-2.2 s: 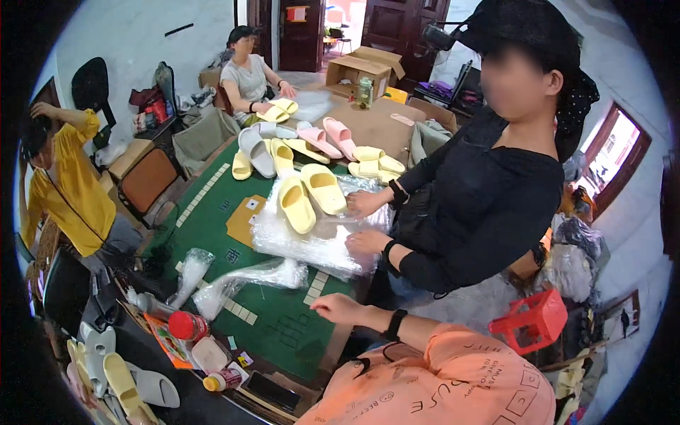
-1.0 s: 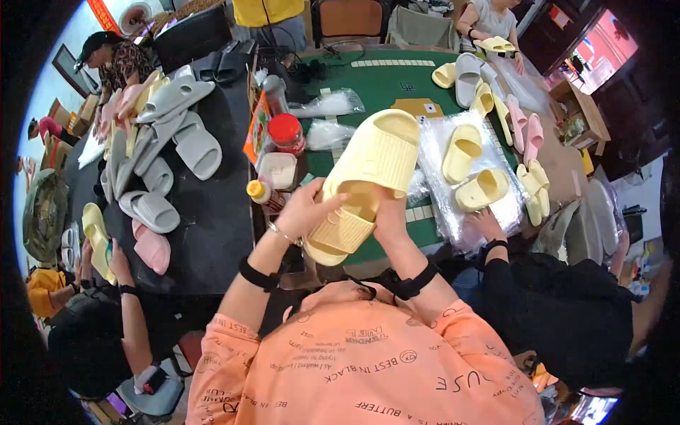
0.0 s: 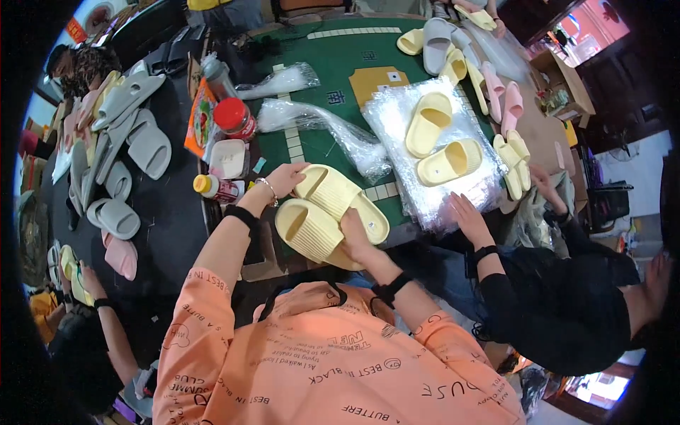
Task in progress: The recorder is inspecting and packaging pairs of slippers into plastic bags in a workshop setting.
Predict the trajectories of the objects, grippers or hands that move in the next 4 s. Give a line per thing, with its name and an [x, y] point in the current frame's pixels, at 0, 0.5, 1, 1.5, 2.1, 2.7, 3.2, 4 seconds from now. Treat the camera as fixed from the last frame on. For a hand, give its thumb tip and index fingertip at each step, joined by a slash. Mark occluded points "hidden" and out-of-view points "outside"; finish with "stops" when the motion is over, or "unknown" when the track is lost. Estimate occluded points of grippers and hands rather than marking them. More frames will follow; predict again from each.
yellow ribbed slipper: [317, 236] [304, 214] [308, 216] [306, 211] [306, 211] [306, 211] [306, 211] [320, 218]
thin clear plastic tie: hidden hidden hidden [378, 188] [379, 194] [362, 204] [343, 215] hidden
left hand: [301, 176]/[305, 165] [313, 219]/[311, 195] [330, 217]/[338, 202] [376, 188]/[376, 196] [374, 178]/[379, 180] [355, 214]/[358, 221] [332, 216]/[334, 214] [306, 186]/[301, 190]
right hand: [339, 238]/[335, 211] [333, 215]/[340, 207] [380, 180]/[380, 182] [382, 184]/[383, 188] [396, 319]/[396, 322] [426, 213]/[419, 213] [360, 214]/[353, 212] [311, 222]/[309, 222]

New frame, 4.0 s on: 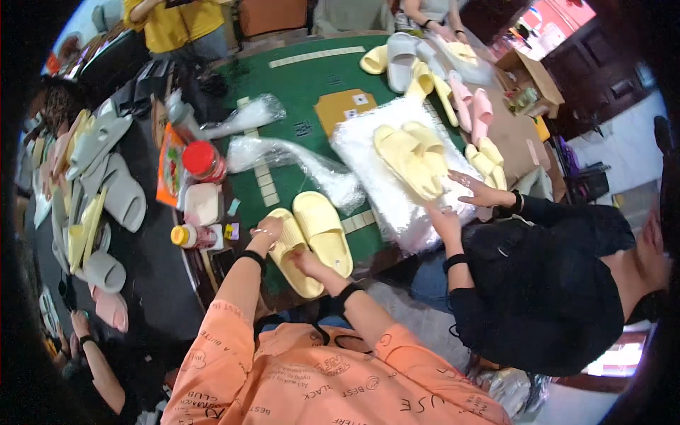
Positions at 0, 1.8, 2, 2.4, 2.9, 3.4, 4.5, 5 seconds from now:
yellow ribbed slipper: [323, 232] [305, 227] [317, 224] [338, 238] stops
thin clear plastic tie: hidden hidden hidden [294, 216] [299, 212] [308, 219] [303, 227] [301, 226]
left hand: [274, 221]/[270, 225] [281, 213]/[284, 210] [286, 201]/[291, 203] [288, 210]/[296, 213] [289, 214]/[297, 209] [298, 219]/[309, 214] [283, 221]/[296, 224] [289, 220]/[299, 220]
right hand: [285, 258]/[283, 258] [290, 251]/[294, 248] [303, 249]/[304, 242] [305, 225]/[307, 213] [312, 225]/[312, 223] [315, 226]/[315, 227] [311, 231]/[310, 233] [308, 232]/[308, 234]

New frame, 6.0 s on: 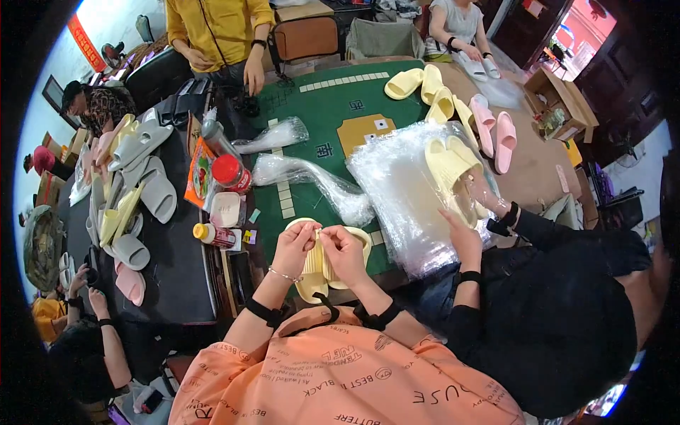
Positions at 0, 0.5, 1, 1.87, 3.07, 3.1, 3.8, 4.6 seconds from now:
yellow ribbed slipper: [351, 255] [351, 255] [351, 255] [351, 255] [383, 161] [390, 157] [413, 170] [407, 164]
yellow ribbed slipper: [309, 263] [309, 263] [309, 263] [309, 263] [338, 172] [348, 165] [386, 170] [400, 180]
left hand: [309, 225]/[318, 227] [311, 230]/[319, 232] [306, 231]/[315, 232] [308, 235]/[311, 237] [260, 207]/[250, 190] [261, 211]/[252, 194] [146, 265]/[138, 279] [179, 199]/[177, 189]
right hand: [323, 236]/[322, 236] [322, 240]/[321, 240] [317, 241]/[317, 242] [315, 241]/[312, 243] [354, 188]/[358, 184] [364, 179]/[368, 176] [384, 189]/[389, 175] [313, 243]/[311, 240]

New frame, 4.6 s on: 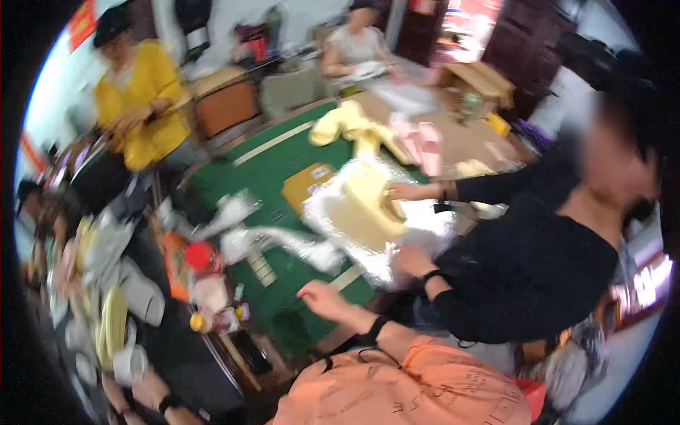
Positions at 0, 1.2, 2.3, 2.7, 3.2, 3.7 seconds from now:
light gray ribbed slipper: [130, 363] [228, 340] [292, 321] [283, 303] stops
light gray ribbed slipper: hidden [198, 267] [314, 294] [313, 287] stops
left hand: [164, 295]/[158, 286] [248, 370]/[239, 351] [277, 295]/[277, 289] [306, 280]/[309, 274] [350, 273]/[354, 278] [349, 270]/[351, 269]
right hand: [306, 296]/[302, 294] [270, 323]/[251, 323] [337, 303]/[334, 294] [345, 263]/[345, 266] [355, 276]/[360, 280] [407, 362]/[408, 365]

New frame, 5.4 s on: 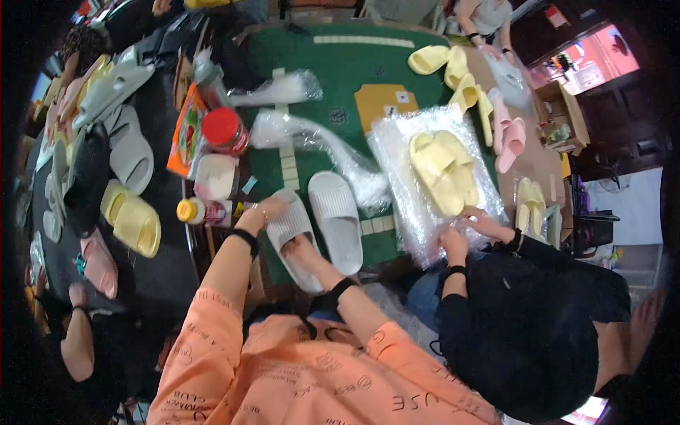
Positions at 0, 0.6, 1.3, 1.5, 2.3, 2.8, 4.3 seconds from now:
thin clear plastic tie: hidden hidden [315, 213] [317, 220] [323, 203] [313, 202] [347, 208]
left hand: [271, 208]/[272, 207] [282, 206]/[284, 205] [304, 177]/[307, 175] [314, 183]/[316, 183] [316, 179]/[316, 181] [294, 177]/[313, 176] [334, 206]/[339, 205]
right hand: [278, 243]/[273, 236] [330, 276]/[324, 270] [326, 250]/[326, 247] [326, 255]/[325, 252] [331, 232]/[331, 227] [324, 208]/[323, 206] [358, 220]/[357, 218]

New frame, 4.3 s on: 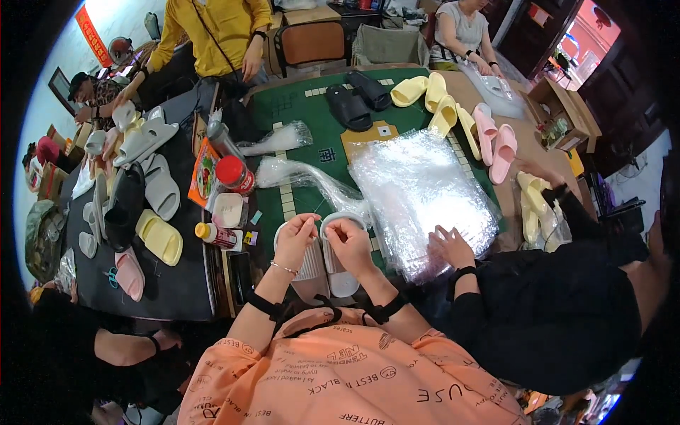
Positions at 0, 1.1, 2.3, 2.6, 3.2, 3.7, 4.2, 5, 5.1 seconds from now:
light gray ribbed slipper: [305, 263] [305, 263] [321, 172] [363, 148] [362, 167] stops
light gray ribbed slipper: [343, 257] [343, 257] [362, 184] [398, 135] [394, 160] stops
pale yellow slipper: [163, 242] [163, 242] [163, 242] [163, 242] [160, 245] [191, 301] [280, 252] [282, 275] [290, 274]
pale yellow slipper: [148, 224] [148, 224] [148, 224] [148, 224] [142, 230] [180, 252] [314, 208] [325, 255] [327, 254]
left hand: [311, 219]/[317, 219] [307, 226]/[313, 227] [253, 216]/[251, 201] [221, 239]/[217, 230] [167, 255]/[171, 249] [207, 329]/[207, 314] [254, 277]/[267, 265] [264, 248]/[280, 247] [272, 242]/[286, 240]
right hand: [330, 230]/[331, 228] [320, 231]/[318, 232] [336, 186]/[337, 182] [372, 150]/[376, 140] [325, 197]/[323, 187] [238, 282]/[231, 254] [309, 247]/[305, 227] [335, 260]/[337, 252] [334, 261]/[336, 253]

